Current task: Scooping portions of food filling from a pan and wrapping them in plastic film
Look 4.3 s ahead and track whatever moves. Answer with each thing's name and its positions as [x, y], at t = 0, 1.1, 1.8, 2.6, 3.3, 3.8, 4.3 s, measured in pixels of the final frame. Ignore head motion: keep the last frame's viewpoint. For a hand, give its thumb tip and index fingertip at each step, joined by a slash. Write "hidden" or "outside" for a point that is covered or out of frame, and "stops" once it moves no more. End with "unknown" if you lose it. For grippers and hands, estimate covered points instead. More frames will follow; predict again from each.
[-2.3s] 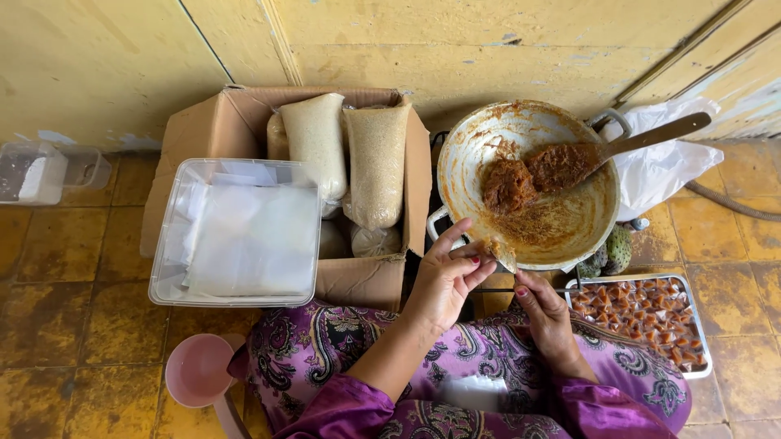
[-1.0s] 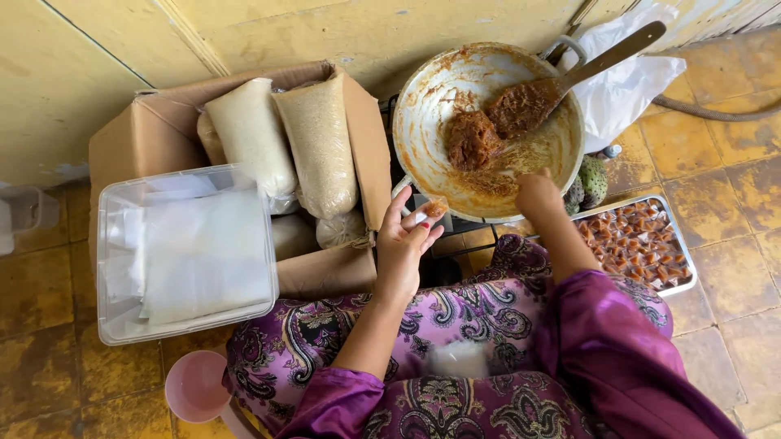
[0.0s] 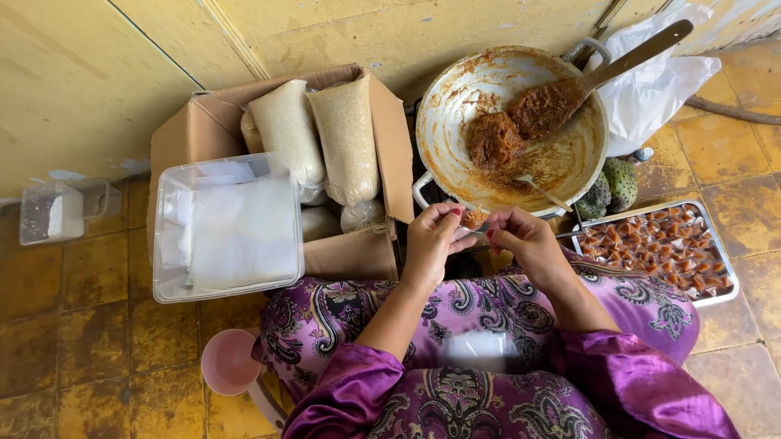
clear plastic wrapper with brown filling: [473, 219] [488, 225] [496, 257] [516, 263] [519, 275] [517, 269] [510, 249]
left hand: [457, 212]/[463, 207] [492, 241]/[494, 215] [484, 243]/[499, 241] [512, 278]/[516, 247] [519, 287]/[523, 262] [520, 275]/[522, 252] [505, 263]/[503, 232]
right hand: [491, 235]/[488, 221] [513, 260]/[517, 233] [523, 240]/[525, 246] [535, 272]/[538, 271] [536, 273]/[501, 225] [547, 272]/[477, 218] [523, 267]/[521, 233]

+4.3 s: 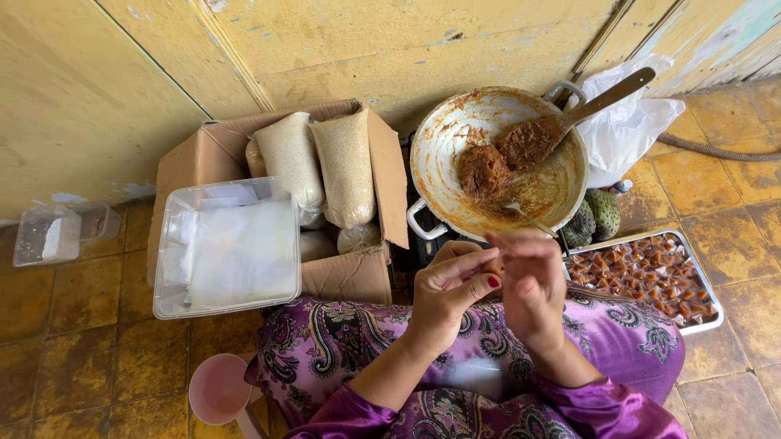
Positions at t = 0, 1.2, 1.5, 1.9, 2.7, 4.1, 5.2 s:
clear plastic wrapper with brown filling: [499, 265] [497, 275] [485, 257] [486, 251] [489, 275] [486, 275] [469, 245]
left hand: [495, 278]/[493, 249] [484, 260]/[487, 261] [471, 247]/[477, 242] [471, 250]/[475, 240] [485, 286]/[483, 268] [482, 285]/[479, 274] [464, 248]/[464, 229]
right hand: [511, 282]/[509, 250] [504, 258]/[498, 269] [499, 269]/[498, 244] [494, 262]/[490, 243] [503, 290]/[502, 273] [494, 285]/[494, 274] [479, 246]/[478, 235]

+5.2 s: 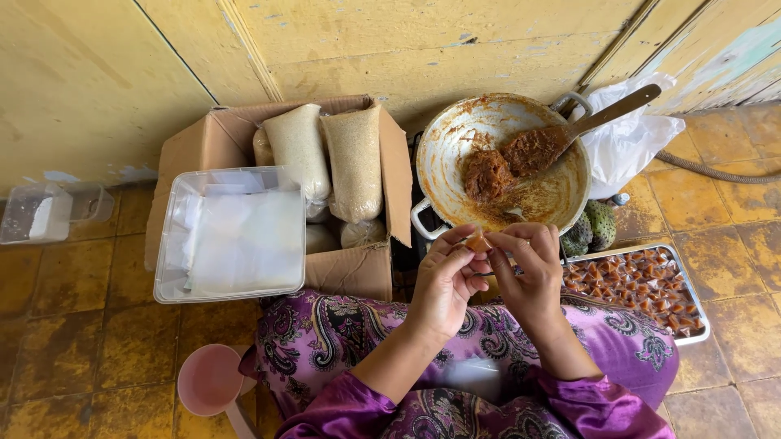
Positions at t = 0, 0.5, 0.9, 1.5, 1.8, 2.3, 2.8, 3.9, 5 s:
clear plastic wrapper with brown filling: [478, 244] [488, 254] [487, 256] [497, 247] [500, 260] [499, 267] [554, 274] hidden hidden
left hand: [473, 247]/[473, 228] [479, 252]/[480, 251] [477, 253]/[479, 251] [480, 246]/[493, 245] [491, 258]/[495, 251] [495, 274]/[497, 265] [509, 280]/[511, 252] [476, 374]/[471, 367] [457, 283]/[467, 280]
right hand: [489, 245]/[488, 235] [500, 247]/[497, 248] [503, 250]/[499, 254] [512, 240]/[505, 242] [517, 257]/[507, 246] [503, 274]/[503, 271] [577, 276]/[572, 277] [719, 299]/[730, 292] [496, 281]/[499, 260]

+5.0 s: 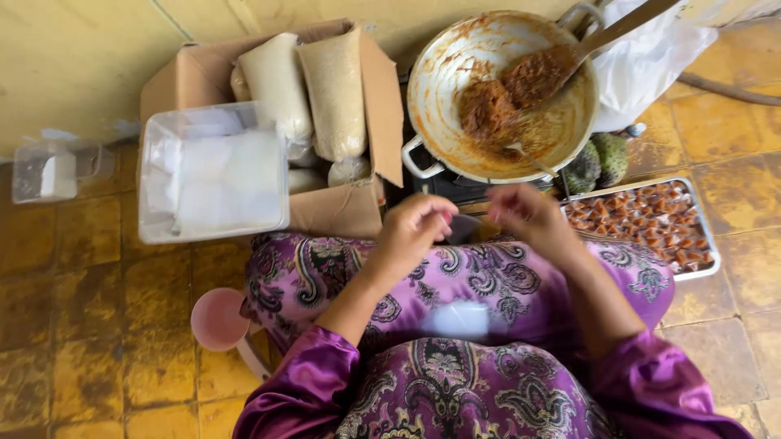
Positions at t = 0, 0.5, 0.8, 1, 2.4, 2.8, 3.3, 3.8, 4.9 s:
small metal spoon: [531, 159] [518, 150] [498, 138] [484, 122] [479, 135] [477, 134] [481, 139] [489, 136] [479, 135]
clear plastic wrapper with brown filling: [461, 226] [449, 169] [439, 161] [439, 162] [433, 161] [434, 160] [431, 155] stops
left hand: [444, 215]/[454, 211] [439, 158]/[445, 150] [428, 150]/[433, 145] [427, 153]/[433, 148] [422, 154]/[428, 146] [422, 153]/[428, 146] [418, 156]/[425, 145] stops
right hand: [490, 215]/[494, 193] [530, 162]/[536, 162] [514, 161]/[513, 160] [496, 147]/[496, 142] [495, 146]/[485, 145] [494, 146]/[482, 145] [497, 151]/[485, 150] [504, 153]/[494, 155] [498, 148]/[490, 141]

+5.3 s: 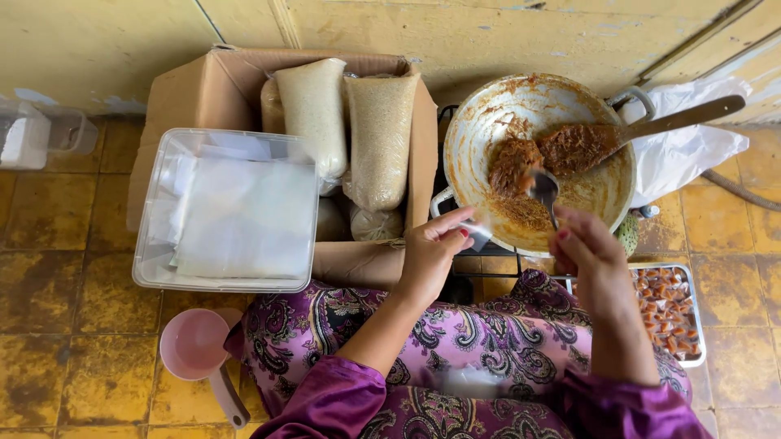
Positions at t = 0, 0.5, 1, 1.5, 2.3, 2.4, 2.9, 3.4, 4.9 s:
small metal spoon: [548, 199] [504, 243] [507, 248] [516, 247] [552, 212] [555, 209] [562, 229] stops
clear plastic wrapper with brown filling: [475, 230] [477, 226] [479, 234] [481, 236] [479, 231] [479, 229] [479, 231] [505, 257] [599, 341]
left hand: [467, 235]/[472, 209] [478, 244]/[472, 204] [481, 247]/[472, 205] [478, 245]/[467, 202] [463, 233]/[462, 206] [463, 229]/[465, 207] [466, 231]/[468, 212] [489, 247]/[491, 244] [597, 355]/[597, 327]
right hand: [563, 235]/[551, 215] [518, 269]/[514, 248] [517, 275]/[516, 261] [528, 272]/[526, 258] [557, 221]/[554, 217] [553, 225]/[554, 219] [491, 246]/[495, 230] [520, 276]/[517, 262] [623, 366]/[625, 370]

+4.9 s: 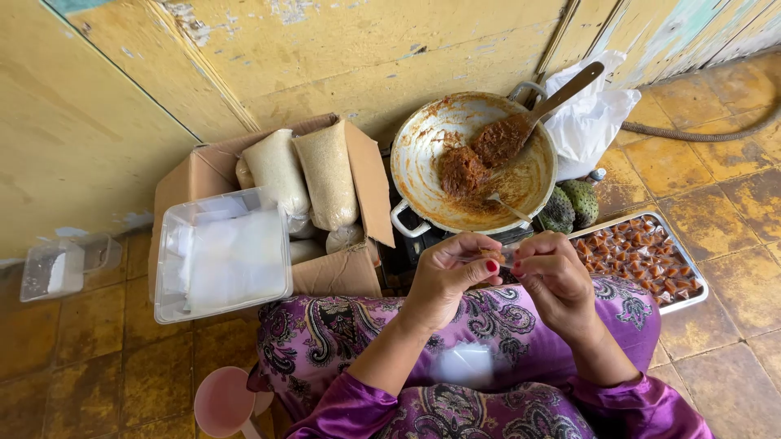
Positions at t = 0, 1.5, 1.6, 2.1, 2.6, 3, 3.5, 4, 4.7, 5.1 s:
clear plastic wrapper with brown filling: [494, 256] [524, 293] [528, 296] [529, 260] [520, 286] [515, 262] [517, 259] [529, 269] [530, 268] [522, 268]
left hand: [495, 266]/[495, 249] [527, 298]/[531, 277] [534, 305]/[535, 282] [506, 277]/[518, 256] [513, 265]/[521, 265] [501, 255]/[504, 246] [505, 254]/[507, 242] [525, 276]/[521, 262] [526, 275]/[524, 270] [510, 271]/[511, 260]
right hand: [516, 268]/[516, 269] [552, 296]/[507, 248] [550, 294]/[513, 249] [539, 282]/[542, 273] [528, 268]/[525, 279] [527, 271]/[524, 248] [525, 265]/[524, 248] [539, 279]/[540, 264] [540, 281]/[542, 269] [539, 267]/[535, 262]

